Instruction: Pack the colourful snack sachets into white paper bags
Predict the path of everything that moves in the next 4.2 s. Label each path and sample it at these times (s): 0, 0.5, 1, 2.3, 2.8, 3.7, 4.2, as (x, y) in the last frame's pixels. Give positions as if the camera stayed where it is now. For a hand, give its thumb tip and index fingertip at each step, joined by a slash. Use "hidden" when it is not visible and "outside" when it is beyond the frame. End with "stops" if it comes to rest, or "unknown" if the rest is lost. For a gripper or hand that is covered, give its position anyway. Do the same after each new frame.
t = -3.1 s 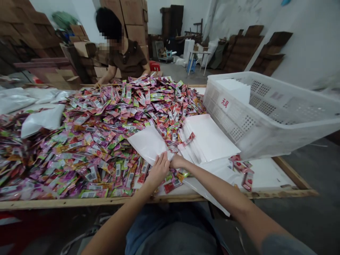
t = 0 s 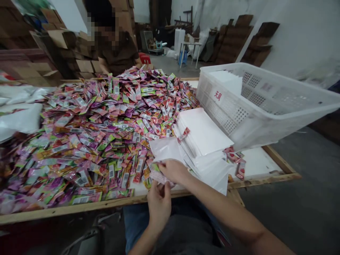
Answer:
white paper bag: (168, 157) (171, 170) (174, 174) (169, 186) (169, 179) (156, 182) hidden
left hand: (173, 184)/(169, 178) (179, 197)/(174, 189) (181, 204)/(174, 189) (148, 211)/(150, 210) (153, 216)/(163, 209) (134, 216)/(148, 191) unknown
right hand: (159, 166)/(163, 171) (165, 181)/(163, 184) unknown

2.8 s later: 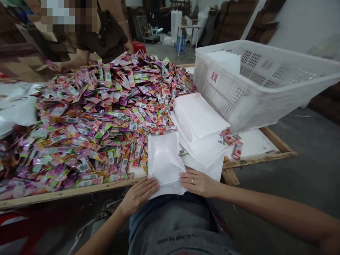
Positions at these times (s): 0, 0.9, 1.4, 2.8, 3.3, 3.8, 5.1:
white paper bag: (165, 161) (148, 159) hidden outside stops
small bunch of colourful snack sachets: hidden hidden hidden hidden hidden (112, 101) (108, 133)
left hand: (151, 193)/(160, 188) (127, 187)/(143, 169) unknown
right hand: (187, 187)/(181, 188) (171, 166)/(167, 168) (174, 162)/(172, 162) (160, 127)/(156, 125) (165, 127)/(163, 126) (159, 120)/(159, 121) (157, 122)/(154, 118)

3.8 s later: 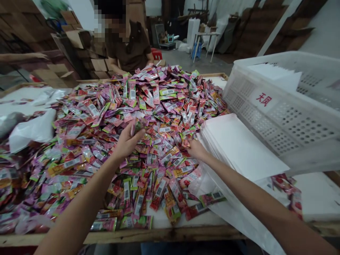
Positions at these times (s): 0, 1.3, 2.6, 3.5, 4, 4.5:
handful of colourful snack sachets: (186, 143) (185, 145) (185, 169) (186, 160) (194, 182) (218, 182)
small bunch of colourful snack sachets: (137, 127) (129, 170) (178, 210) (151, 181) (174, 163) (168, 176)
left hand: (146, 132)/(145, 134) (142, 169)/(144, 169) (183, 214)/(185, 212) (160, 186)/(157, 184) (184, 162)/(174, 157) (170, 185)/(172, 176)
right hand: (185, 145)/(184, 146) (185, 151)/(181, 145) (184, 174)/(185, 171) (192, 168)/(190, 163) (196, 188)/(196, 183) (220, 193)/(217, 193)

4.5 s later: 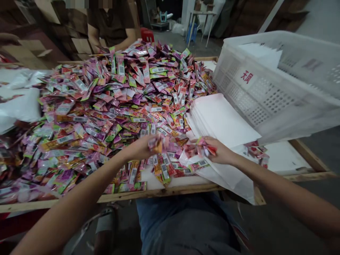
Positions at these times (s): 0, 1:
small bunch of colourful snack sachets: (158, 145) (134, 153)
left hand: (160, 151)/(163, 145) (143, 153)/(142, 151)
right hand: (203, 156)/(201, 157) (195, 151)/(200, 152)

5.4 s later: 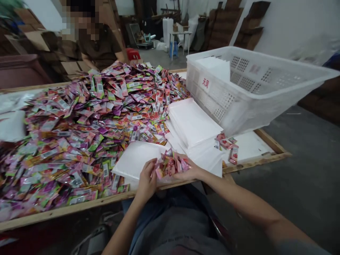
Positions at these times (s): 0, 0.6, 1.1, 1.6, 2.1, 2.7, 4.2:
white paper bag: (138, 161) (134, 157) (129, 156) (128, 157) (122, 158) (125, 147) (143, 129)
handful of colourful snack sachets: (171, 164) (168, 164) (166, 161) (157, 163) (154, 162) hidden (158, 157)
left hand: (156, 168)/(160, 169) (159, 166)/(164, 167) (155, 161)/(159, 156) (149, 163)/(151, 155) (146, 160)/(148, 155) (146, 161)/(151, 158) (148, 164)/(148, 150)
right hand: (171, 174)/(167, 165) (167, 175)/(165, 170) (163, 168)/(160, 163) (157, 170)/(152, 158) (154, 165)/(148, 155) (152, 161)/(151, 158) (149, 148)/(153, 148)

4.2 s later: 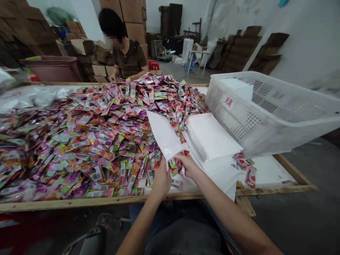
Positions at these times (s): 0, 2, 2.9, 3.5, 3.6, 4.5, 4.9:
white paper bag: (166, 136) (187, 158) (181, 176) (185, 180) (187, 183) (177, 185) (178, 177)
handful of colourful snack sachets: (177, 165) (196, 166) hidden hidden hidden hidden hidden
left hand: (166, 171)/(168, 156) (191, 173)/(189, 169) (192, 198)/(187, 188) (185, 204)/(183, 199) (183, 204)/(181, 199) (163, 214)/(171, 209) (164, 184)/(158, 185)
right hand: (170, 155)/(173, 156) (193, 160)/(184, 156) unknown

